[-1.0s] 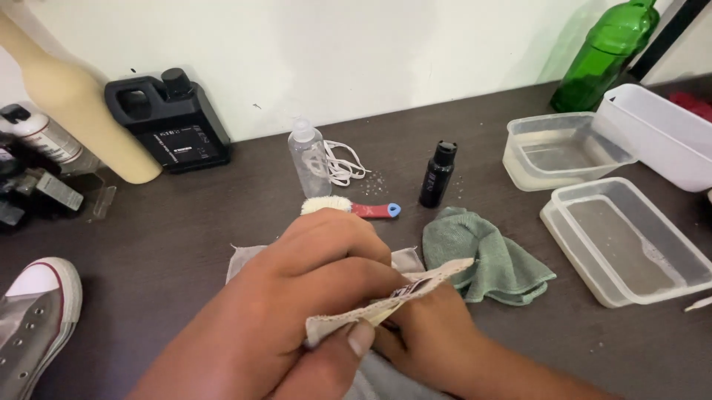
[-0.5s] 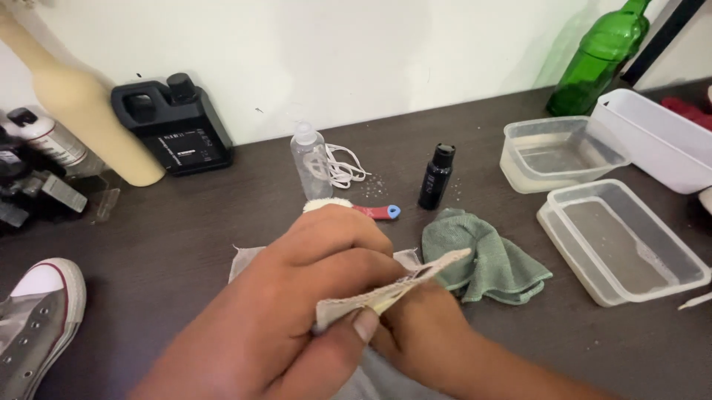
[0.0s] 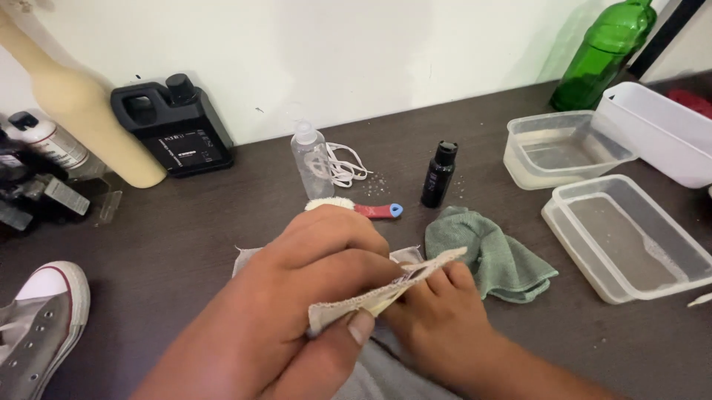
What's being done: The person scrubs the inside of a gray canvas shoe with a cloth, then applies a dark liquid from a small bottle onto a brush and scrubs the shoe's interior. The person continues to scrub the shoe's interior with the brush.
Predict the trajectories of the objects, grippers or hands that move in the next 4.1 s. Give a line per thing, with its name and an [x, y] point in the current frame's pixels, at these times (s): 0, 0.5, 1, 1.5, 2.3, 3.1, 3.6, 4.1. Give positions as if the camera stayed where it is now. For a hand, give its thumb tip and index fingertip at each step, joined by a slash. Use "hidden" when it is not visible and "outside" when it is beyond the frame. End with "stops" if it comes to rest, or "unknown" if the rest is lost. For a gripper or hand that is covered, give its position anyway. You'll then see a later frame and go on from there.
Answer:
gray canvas shoe: [365, 304] [370, 306] [368, 297] [374, 298] [374, 298] [379, 286] [364, 279] [357, 278]
dark-bristled scrubbing brush: hidden hidden hidden hidden [370, 337] [367, 325] [367, 303] [359, 303]
left hand: [375, 315]/[406, 292] [370, 321]/[413, 288] [380, 306]/[407, 283] [379, 307]/[414, 288] [384, 309]/[413, 291] [390, 295]/[416, 283] [370, 282]/[396, 277] [355, 288]/[392, 271]
right hand: [389, 306]/[381, 301] [360, 315]/[368, 323] [385, 307]/[375, 293] [362, 318]/[380, 318] [362, 319]/[366, 312] [364, 302]/[362, 316] [370, 299]/[362, 286] [365, 305]/[363, 295]

